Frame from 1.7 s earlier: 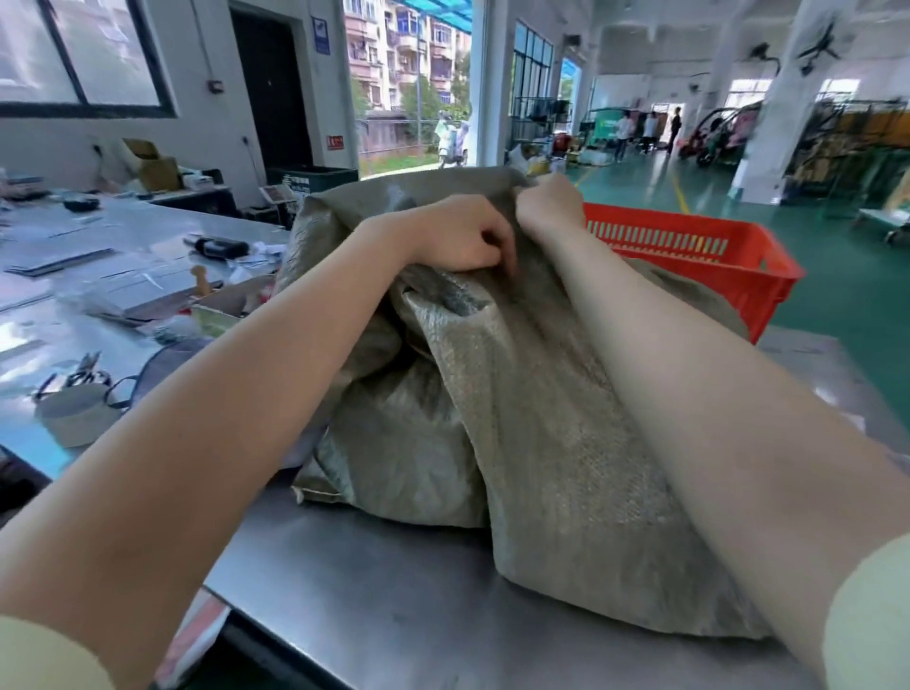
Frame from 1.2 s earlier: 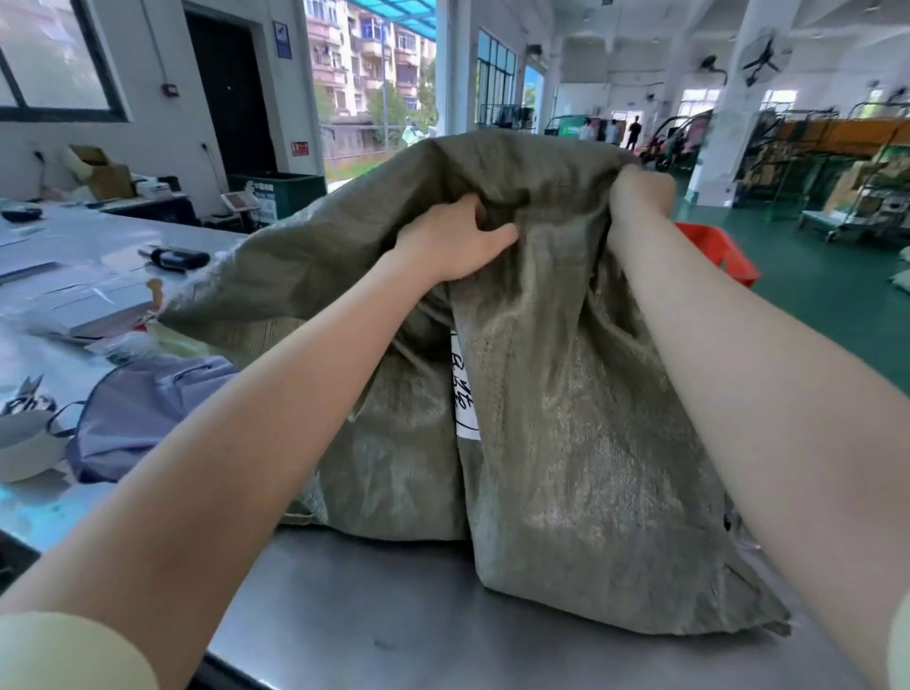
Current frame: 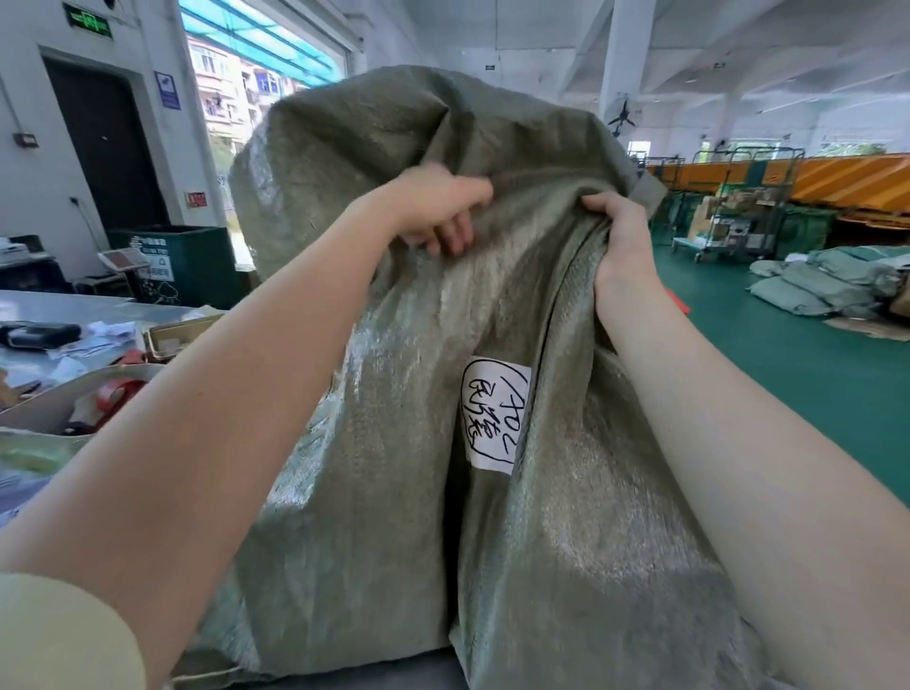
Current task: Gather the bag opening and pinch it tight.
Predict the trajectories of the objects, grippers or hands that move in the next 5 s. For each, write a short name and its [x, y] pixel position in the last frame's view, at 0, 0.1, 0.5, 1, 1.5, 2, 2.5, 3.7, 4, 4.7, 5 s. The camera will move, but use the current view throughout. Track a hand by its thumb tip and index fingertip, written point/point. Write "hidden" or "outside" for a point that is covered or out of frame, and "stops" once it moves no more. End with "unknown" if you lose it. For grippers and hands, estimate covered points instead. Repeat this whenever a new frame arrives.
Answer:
grey-green woven sack: [462, 391] [463, 390] [472, 387] [473, 377] [474, 386] [478, 380] [504, 379] [498, 376] [504, 376] [499, 371] [503, 377]
left hand: [484, 209]/[472, 252] [462, 249]/[416, 283] [480, 236]/[436, 270] [515, 181]/[527, 200] [499, 184]/[494, 174] [527, 184]/[518, 191] [526, 180]/[516, 179] [519, 172]/[508, 178] [505, 181]/[479, 177] [503, 209]/[471, 203] [485, 211]/[468, 231]
right hand: [572, 205]/[569, 197] [569, 206]/[569, 201] [608, 162]/[597, 163] [531, 192]/[524, 187] [558, 206]/[550, 224] [549, 154]/[540, 113] [581, 129]/[583, 133] [542, 119]/[528, 123] [561, 148]/[549, 191] [539, 114]/[567, 133] [548, 119]/[518, 145]

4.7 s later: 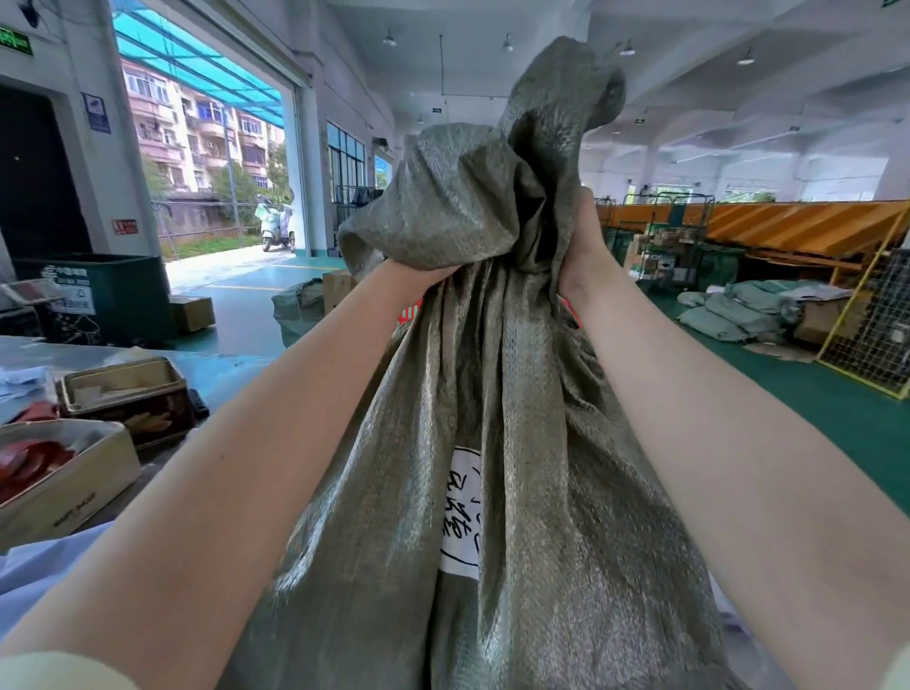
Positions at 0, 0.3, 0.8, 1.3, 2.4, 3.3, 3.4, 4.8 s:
grey-green woven sack: [476, 427] [479, 433] [460, 444] [452, 485] [472, 489] [472, 489] [475, 498] [502, 564]
left hand: [476, 261]/[441, 252] [458, 262]/[438, 279] [508, 258]/[506, 247] [479, 269]/[495, 284] [505, 345]/[489, 321] [481, 336]/[436, 318] [487, 359]/[455, 354] [808, 645]/[783, 645]
right hand: [513, 174]/[540, 192] [520, 178]/[492, 201] [451, 292]/[444, 281] [464, 341]/[459, 356] [487, 355]/[483, 371] [469, 341]/[489, 345] [483, 342]/[499, 349] [728, 608]/[696, 602]

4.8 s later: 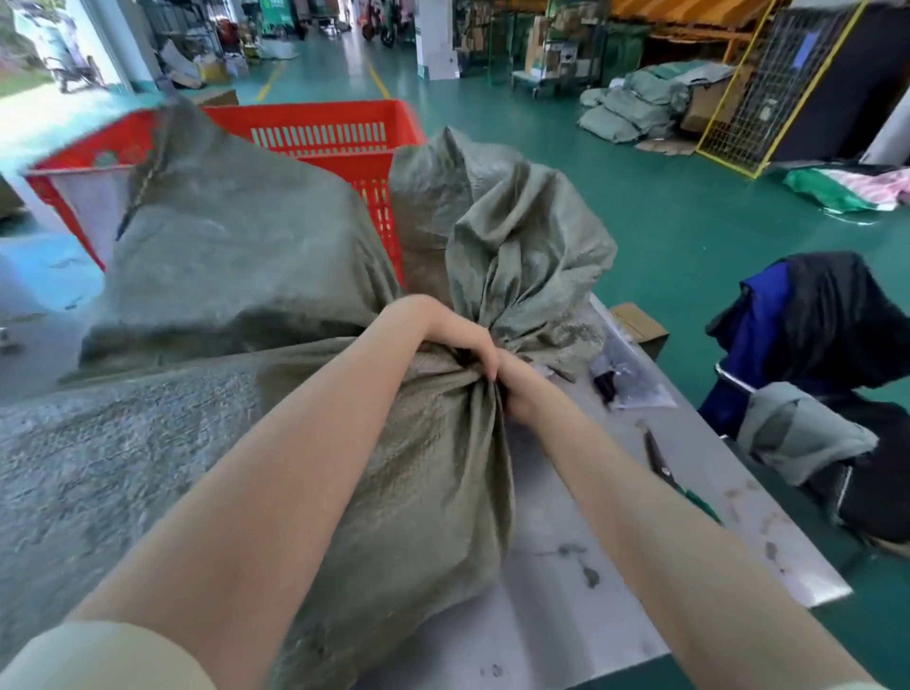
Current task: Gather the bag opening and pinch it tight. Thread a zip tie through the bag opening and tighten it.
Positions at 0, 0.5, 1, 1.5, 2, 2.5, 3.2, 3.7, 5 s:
grey-green woven sack: [277, 384] [298, 398] [310, 390] [389, 395] [389, 395] [389, 395] [389, 395] [389, 395] [272, 408]
black zip tie: hidden hidden hidden hidden hidden [620, 398] [615, 475] [601, 531] [556, 523]
left hand: [493, 383]/[485, 388] [483, 418]/[470, 383] [571, 400]/[564, 381] [647, 426]/[640, 413] [614, 383]/[600, 391] [636, 417]/[626, 434] [606, 458]/[617, 477] [612, 527]/[609, 532] [513, 406]/[528, 385]
right hand: [472, 372]/[459, 374] [486, 389]/[474, 408] [532, 413]/[525, 418] [635, 406]/[624, 413] [637, 421]/[620, 414] [636, 430]/[620, 433] [610, 485]/[613, 486] [608, 450]/[601, 454] [506, 437]/[510, 442]

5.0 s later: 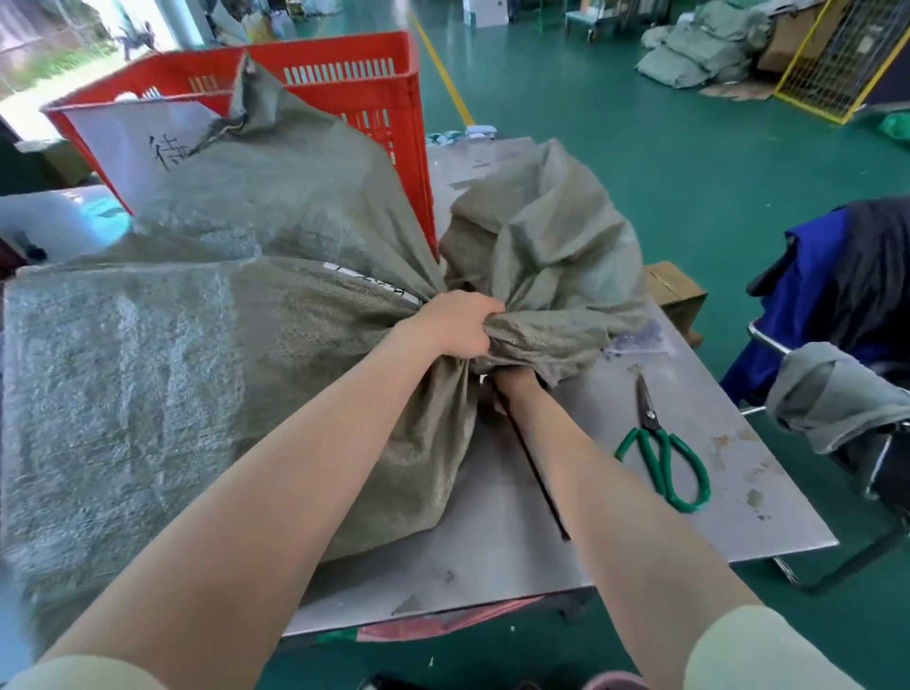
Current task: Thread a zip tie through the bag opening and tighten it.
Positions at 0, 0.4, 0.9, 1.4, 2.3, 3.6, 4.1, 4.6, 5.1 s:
black zip tie: [529, 455] [510, 432] [549, 445] [515, 432] [465, 252] [490, 286] [494, 311] [503, 334] [502, 337]
left hand: [481, 333]/[503, 316] [485, 334]/[470, 275] [488, 337]/[492, 323] [502, 344]/[497, 335] [488, 299]/[475, 290] [483, 284]/[464, 264] [495, 275]/[494, 335] [503, 303]/[493, 323] [499, 319]/[487, 337]
right hand: [488, 373]/[487, 375] [495, 337]/[480, 336] [509, 370]/[505, 367] [502, 338]/[484, 328] [513, 378]/[501, 373] [498, 307]/[498, 306] [501, 347]/[499, 348] [498, 351]/[495, 349] [500, 356]/[496, 351]

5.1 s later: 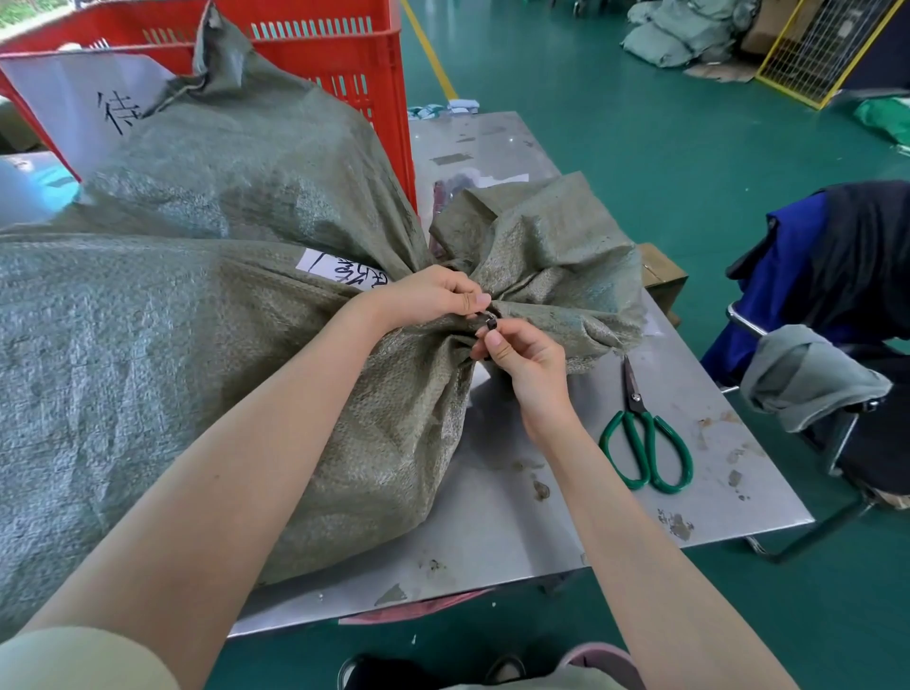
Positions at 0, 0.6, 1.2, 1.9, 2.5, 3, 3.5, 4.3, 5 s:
right hand: [485, 338]/[482, 334] [490, 342]/[486, 344] [482, 342]/[477, 348] [502, 327]/[496, 325] [498, 324]/[495, 343] stops

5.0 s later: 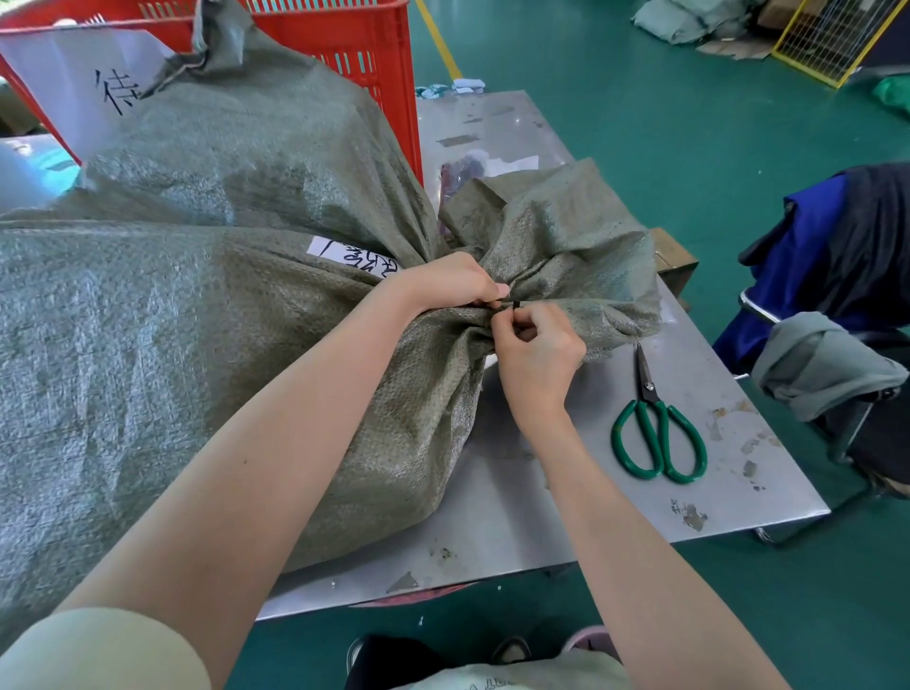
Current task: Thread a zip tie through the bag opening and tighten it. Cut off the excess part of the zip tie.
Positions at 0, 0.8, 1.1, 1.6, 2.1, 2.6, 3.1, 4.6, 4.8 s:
black zip tie: [510, 304] [513, 300] [511, 303] [507, 302] [497, 312] [490, 324] [486, 325] [522, 437] [522, 437]
left hand: [507, 293]/[495, 315] [516, 281]/[485, 299] [511, 280]/[480, 294] [513, 285]/[487, 307] [503, 295]/[503, 294] [487, 299]/[496, 299] [480, 307]/[493, 307] [559, 315]/[587, 332] [599, 358]/[620, 373]
right hand: [509, 317]/[507, 334] [511, 300]/[504, 315] [510, 302]/[504, 323] [504, 305]/[503, 322] [524, 299]/[500, 310] [509, 315]/[514, 337] [487, 314]/[494, 340] [639, 426]/[657, 413] [643, 445]/[654, 443]

